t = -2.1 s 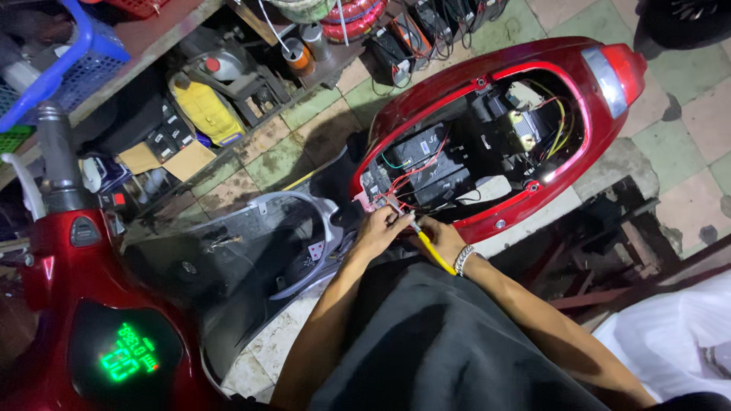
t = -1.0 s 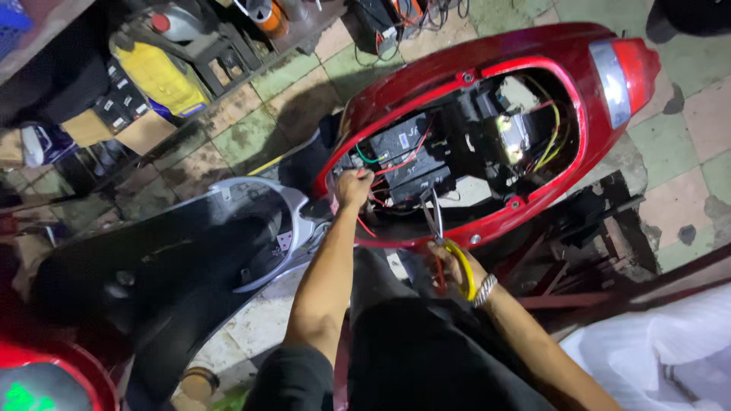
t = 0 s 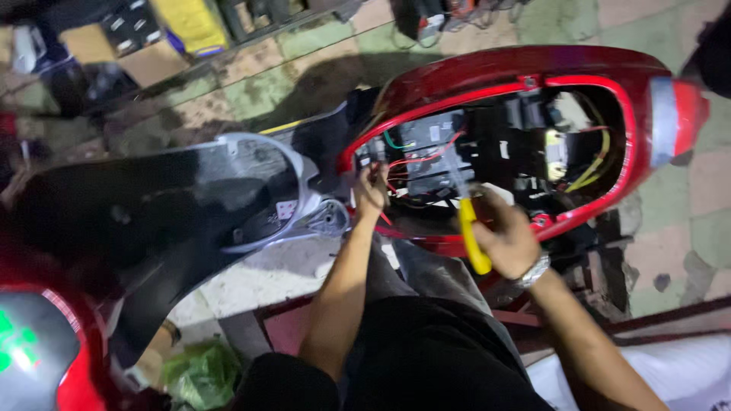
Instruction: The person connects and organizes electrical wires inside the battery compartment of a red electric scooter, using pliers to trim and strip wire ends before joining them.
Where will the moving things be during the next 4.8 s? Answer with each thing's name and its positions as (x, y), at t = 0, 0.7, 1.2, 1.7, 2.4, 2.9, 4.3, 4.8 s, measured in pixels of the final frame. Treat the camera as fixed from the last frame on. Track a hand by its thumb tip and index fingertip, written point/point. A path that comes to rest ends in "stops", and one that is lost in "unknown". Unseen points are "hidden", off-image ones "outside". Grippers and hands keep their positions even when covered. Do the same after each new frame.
yellow-handled scissors: (466, 211) (321, 182) (338, 201) stops
short red wire piece: (413, 257) (341, 233) (342, 230) (370, 254) (391, 281) hidden hidden hidden
left hand: (392, 172)/(381, 165) (342, 233)/(350, 230) (334, 225)/(339, 222) (360, 259)/(360, 258) (390, 287)/(384, 285) (405, 328)/(404, 326) outside outside
right hand: (476, 224)/(476, 189) (310, 165)/(323, 172) (349, 239)/(353, 234) (376, 258)/(370, 252) (399, 286)/(395, 281) (425, 333)/(415, 323) outside outside

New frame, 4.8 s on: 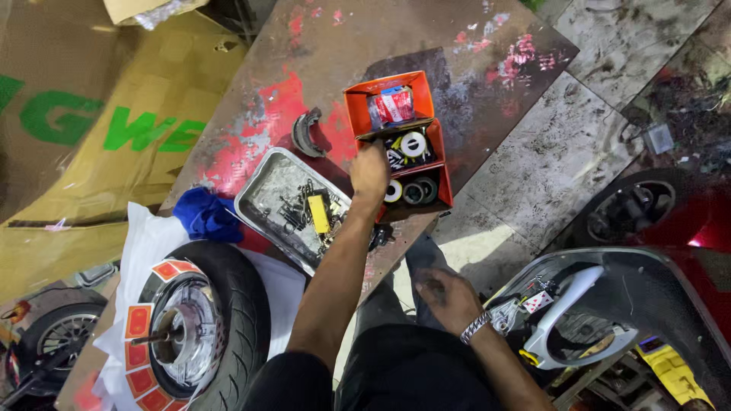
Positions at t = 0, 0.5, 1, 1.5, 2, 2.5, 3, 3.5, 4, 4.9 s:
left hand: (378, 148)/(380, 149) (352, 159)/(347, 152) (562, 303)/(560, 287) outside outside outside outside outside outside outside
right hand: (419, 289)/(423, 273) (430, 305)/(434, 286) (580, 372)/(589, 353) outside outside outside outside outside outside outside

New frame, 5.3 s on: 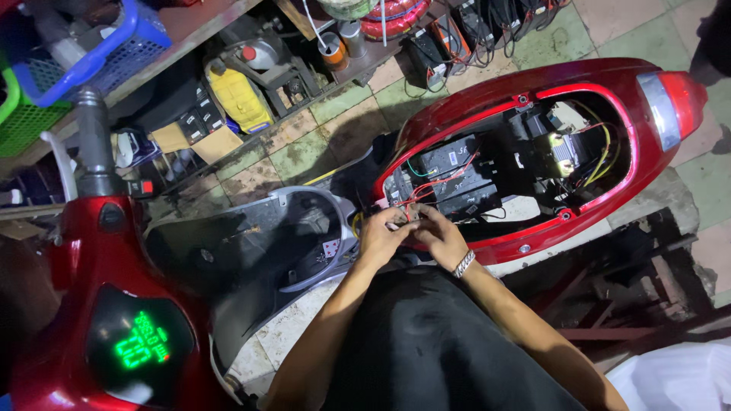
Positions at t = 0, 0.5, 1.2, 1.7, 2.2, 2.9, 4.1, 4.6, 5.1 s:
short red wire piece: (410, 217) (467, 205) (448, 219) (445, 220) (438, 222) hidden (432, 225) (417, 208) (418, 203)
red wires with pink connector: (418, 191) (418, 199) (407, 210) (397, 210) (395, 211) (390, 212) (399, 200) (401, 190) (402, 184)
left hand: (413, 226)/(408, 218) (420, 199)/(415, 196) (401, 197)/(398, 198) (392, 215)/(393, 209) (383, 207)/(369, 192) (367, 200)/(368, 201) (389, 211)/(377, 204) (400, 211)/(406, 203) (409, 204)/(410, 203)
right hand: (413, 236)/(414, 208) (463, 210)/(459, 215) (437, 197)/(440, 199) (434, 188)/(435, 188) (430, 200)/(432, 202) (415, 212)/(416, 215) (404, 212)/(401, 214) (416, 208)/(420, 210) (417, 204)/(418, 202)

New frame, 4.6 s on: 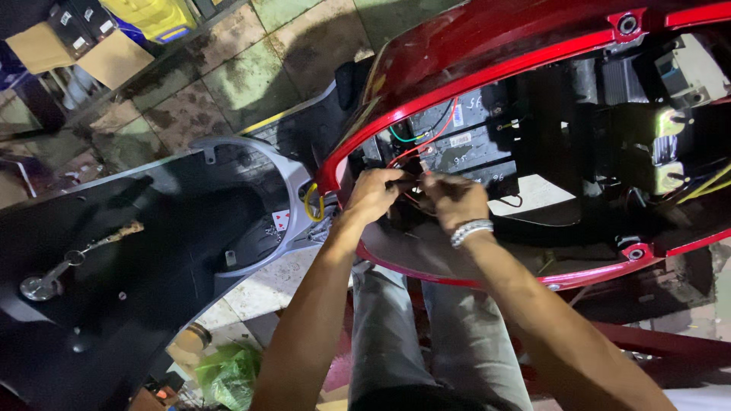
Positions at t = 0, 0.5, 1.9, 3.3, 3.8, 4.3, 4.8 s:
short red wire piece: (425, 183) (429, 179) (473, 216) (424, 186) (419, 193) stops
left hand: (397, 187)/(409, 174) (413, 180)/(415, 175) (420, 190)/(424, 181) (414, 186)/(409, 178) (416, 198)/(417, 189) (412, 190)/(414, 186) (403, 189)/(406, 188)
right hand: (424, 184)/(431, 185) (426, 183)/(428, 177) (428, 176)/(433, 187) (429, 190)/(433, 190) (423, 199)/(423, 198) (418, 200)/(417, 198) (412, 199)/(410, 188)

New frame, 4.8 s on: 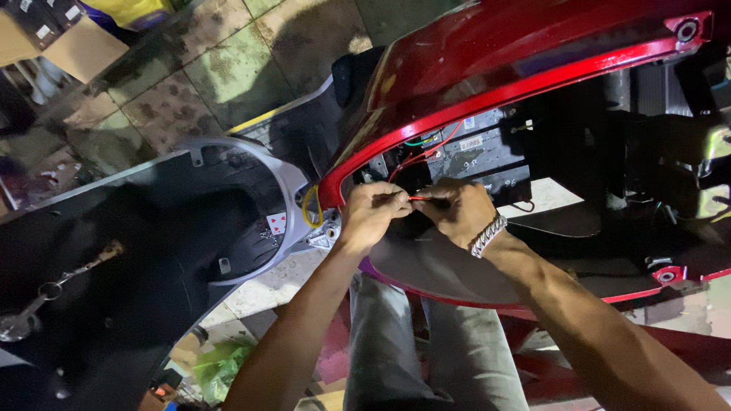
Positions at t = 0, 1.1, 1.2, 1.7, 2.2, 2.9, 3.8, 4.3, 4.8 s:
short red wire piece: (418, 199) (417, 204) (416, 198) (414, 203) (415, 202) (417, 201) (439, 215) (440, 216) (432, 216)
left hand: (406, 193)/(408, 192) (411, 213)/(410, 210) (407, 222)/(402, 201) (414, 213)/(413, 208) (407, 207)/(404, 202) (409, 199)/(411, 209) (418, 213)/(422, 210) (424, 208)/(422, 222) (451, 236)/(458, 230)
right hand: (417, 208)/(414, 196) (430, 212)/(416, 200) (427, 208)/(417, 201) (426, 209)/(414, 199) (419, 209)/(415, 201) (423, 207)/(413, 197) (435, 236)/(438, 238) (441, 228)/(441, 227) (450, 255)/(444, 258)

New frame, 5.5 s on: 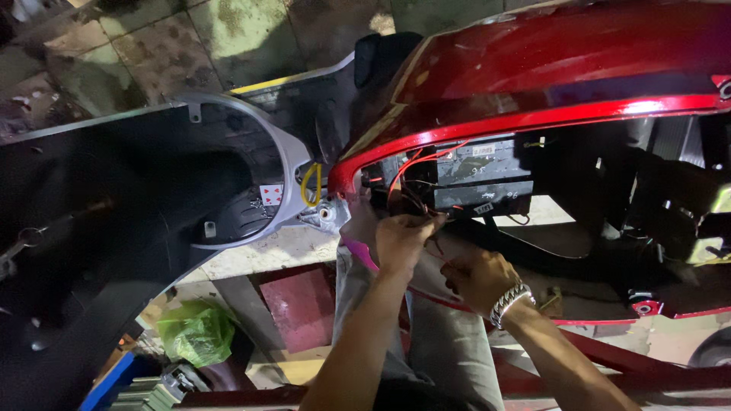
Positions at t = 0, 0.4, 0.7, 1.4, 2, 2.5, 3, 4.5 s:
left hand: (442, 219)/(431, 227) (435, 215)/(430, 220) (434, 217)/(427, 221) (436, 221)/(427, 228) (424, 214)/(422, 215) (431, 219)/(426, 232) (430, 214)/(426, 224) (421, 208)/(428, 211)
right hand: (446, 268)/(446, 273) (446, 274)/(445, 275) (426, 256)/(437, 247) (430, 241)/(435, 254) (430, 244)/(428, 250) (434, 241)/(435, 246) (434, 241)/(435, 251) (439, 228)/(442, 222)

